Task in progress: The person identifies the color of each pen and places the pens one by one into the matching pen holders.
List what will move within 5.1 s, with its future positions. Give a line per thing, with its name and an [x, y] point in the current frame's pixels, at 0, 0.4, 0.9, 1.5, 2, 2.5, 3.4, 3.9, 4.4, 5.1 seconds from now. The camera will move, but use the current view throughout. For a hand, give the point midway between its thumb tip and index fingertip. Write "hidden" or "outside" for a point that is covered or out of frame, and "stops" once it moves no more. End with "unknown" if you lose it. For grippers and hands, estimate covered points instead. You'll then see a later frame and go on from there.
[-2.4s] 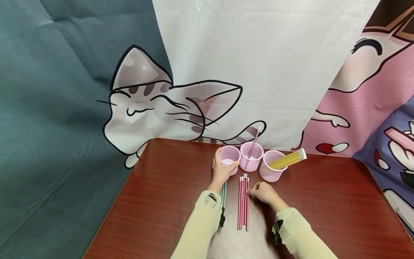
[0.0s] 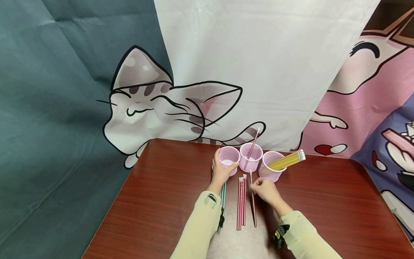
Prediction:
red pencil: [253, 199] [254, 193] [256, 187] [257, 170] [257, 159] [264, 143] [261, 148] [258, 150] [256, 149] [252, 146]
right hand: [254, 189] [255, 183] [256, 177] [258, 160] [260, 149] [268, 134] [265, 143] [262, 145] [260, 144] [257, 142]

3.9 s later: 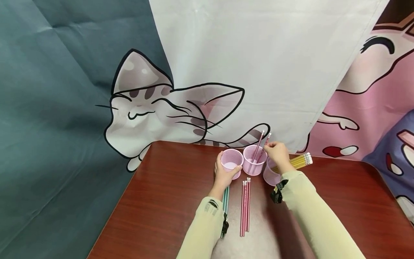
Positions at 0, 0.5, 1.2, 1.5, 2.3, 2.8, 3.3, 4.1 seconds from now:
red pencil: [249, 205] [249, 205] [249, 205] [249, 205] [249, 205] [250, 204] [253, 205] [260, 204]
right hand: [266, 148] [264, 146] [261, 144] [265, 143] [253, 192] [252, 197] [253, 199] [257, 197]

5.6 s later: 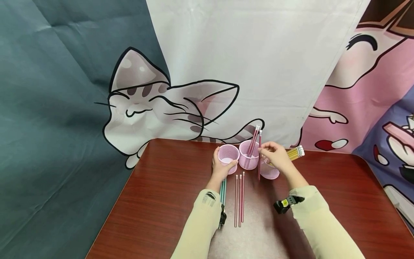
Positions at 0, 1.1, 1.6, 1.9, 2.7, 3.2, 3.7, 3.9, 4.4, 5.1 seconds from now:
red pencil: [259, 155] [259, 142] [256, 149] [259, 148] [254, 145] stops
right hand: [260, 150] [261, 139] [260, 144] [261, 144] [258, 146] [257, 144] [245, 186] [245, 190] [247, 191] [248, 194]

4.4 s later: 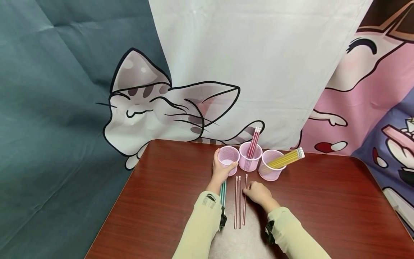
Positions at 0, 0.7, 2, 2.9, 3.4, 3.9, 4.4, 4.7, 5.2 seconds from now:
red pencil: [245, 200] [247, 202] [249, 189] [257, 160] [262, 133] [261, 143] [258, 148] [258, 148] [254, 146]
right hand: [247, 192] [248, 195] [249, 181] [257, 153] [263, 130] [263, 140] [262, 145] [261, 145] [258, 144]

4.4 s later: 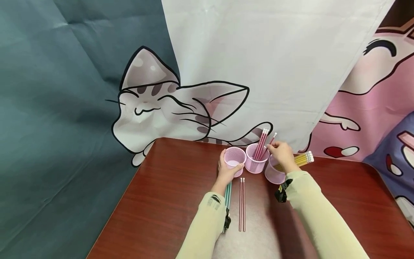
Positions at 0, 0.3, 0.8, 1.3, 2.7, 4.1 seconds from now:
red pencil: [245, 205] [245, 205] [245, 205] [245, 205] [245, 205] [249, 198]
right hand: [269, 147] [268, 147] [265, 146] [261, 147] [246, 192] [250, 185]

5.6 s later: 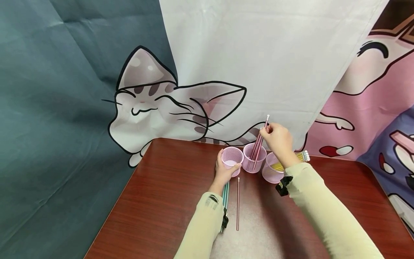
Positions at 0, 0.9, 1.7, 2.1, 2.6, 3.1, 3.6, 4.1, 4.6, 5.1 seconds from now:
red pencil: [262, 138] [262, 145] [259, 147] stops
right hand: [266, 133] [266, 140] [262, 144] [263, 146] [252, 159] [242, 185] [240, 191] stops

